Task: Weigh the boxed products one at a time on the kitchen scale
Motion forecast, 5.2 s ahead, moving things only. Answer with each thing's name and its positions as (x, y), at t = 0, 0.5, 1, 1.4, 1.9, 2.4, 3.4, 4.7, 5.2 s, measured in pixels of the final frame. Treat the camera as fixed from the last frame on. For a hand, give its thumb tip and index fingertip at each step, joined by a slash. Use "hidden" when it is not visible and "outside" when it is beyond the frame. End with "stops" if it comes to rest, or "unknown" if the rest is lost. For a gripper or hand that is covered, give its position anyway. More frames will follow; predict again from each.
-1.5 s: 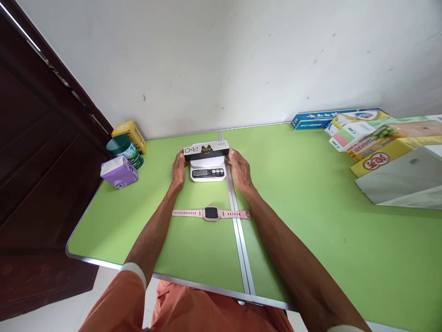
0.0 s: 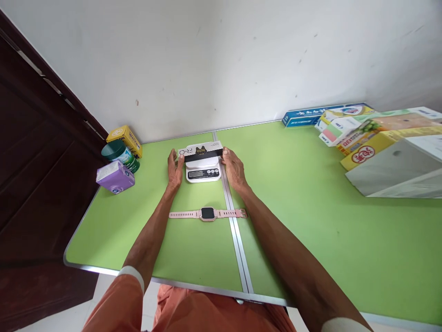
black and white slim box with cat picture: (200, 151) (203, 151) (170, 150) (147, 150) (148, 149) (145, 155) stops
large white carton: (396, 168) (396, 168) (396, 168) (396, 168) (396, 168) (396, 168) (396, 168) (233, 136) (201, 142)
left hand: (183, 153)/(176, 147) (201, 158)/(195, 149) (167, 159)/(163, 155) (148, 160)/(146, 151) (147, 160)/(146, 152) (154, 164)/(152, 157) (256, 192)/(259, 178) (215, 158)/(206, 140) (194, 157)/(187, 145)
right hand: (225, 151)/(218, 147) (226, 151)/(217, 148) (214, 155)/(210, 151) (225, 151)/(217, 153) (225, 150)/(216, 155) (176, 160)/(175, 158) outside (254, 147)/(254, 153) (219, 147)/(221, 152)

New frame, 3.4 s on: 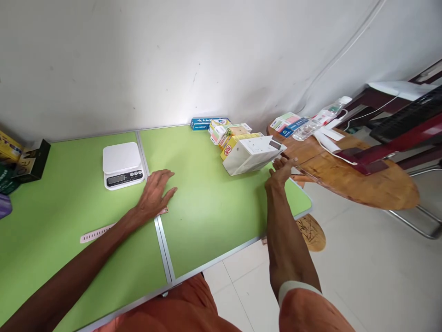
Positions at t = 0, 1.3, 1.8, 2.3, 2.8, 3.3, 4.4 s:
large white carton: (253, 155) (151, 138) (121, 144) stops
left hand: (173, 188)/(174, 174) (132, 161)/(122, 142) (110, 161)/(102, 148) (73, 162)/(93, 154) (76, 163)/(92, 156) stops
right hand: (299, 153)/(272, 156) (164, 149)/(167, 154) (136, 150)/(142, 154) (151, 151)/(144, 149) stops

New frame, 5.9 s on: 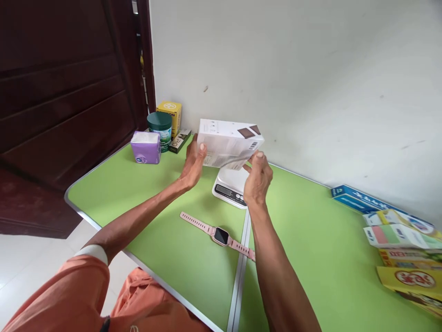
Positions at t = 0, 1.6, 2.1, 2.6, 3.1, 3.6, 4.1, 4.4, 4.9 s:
large white carton: (228, 144) (178, 145) stops
yellow puff snack box: (414, 286) (414, 286) (414, 286) (432, 282) (347, 225) (243, 159) (247, 161) stops
left hand: (203, 141)/(206, 133) (197, 184)/(181, 164) (366, 260)/(342, 234) unknown

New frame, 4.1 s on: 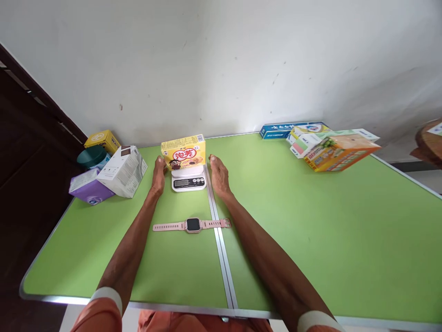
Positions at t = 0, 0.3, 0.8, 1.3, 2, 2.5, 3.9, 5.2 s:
yellow puff snack box: (184, 152) (184, 152) (184, 152) (184, 152) (184, 152) (184, 153) (102, 218) (92, 198)
right hand: (212, 158)/(205, 158) (210, 159)/(201, 162) (210, 159)/(198, 162) (210, 159)/(199, 161) (209, 159)/(198, 161) (208, 161)/(200, 157) (121, 225)/(123, 211) (111, 221)/(110, 206)

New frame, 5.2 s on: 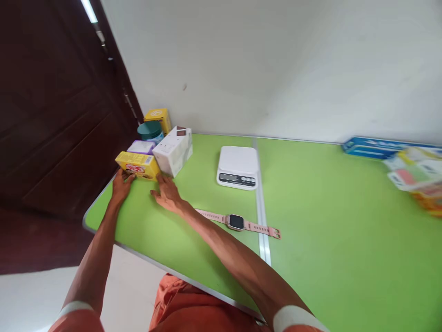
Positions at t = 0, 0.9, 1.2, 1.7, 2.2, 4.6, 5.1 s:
orange cracker box: (428, 199) (428, 199) outside (411, 190) (340, 187) (245, 146) (245, 146)
left hand: (137, 175)/(130, 168) (378, 199)/(355, 180) outside/(426, 163) (441, 207)/(419, 181) (354, 203)/(340, 184) (215, 151)/(215, 156) (217, 153)/(217, 159)
right hand: (153, 191)/(153, 178) (409, 201)/(418, 189) outside outside outside/(384, 205) unknown

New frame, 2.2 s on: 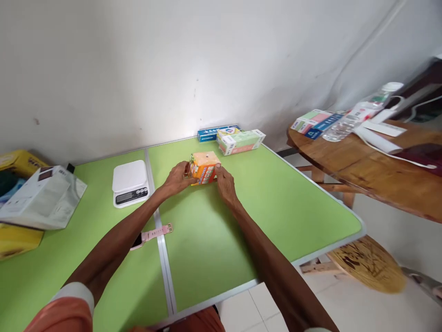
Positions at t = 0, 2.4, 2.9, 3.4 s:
orange cracker box: (205, 168) (129, 165) stops
left hand: (200, 180)/(193, 171) (100, 182)/(113, 182) (101, 183)/(115, 185) (119, 176)/(105, 165)

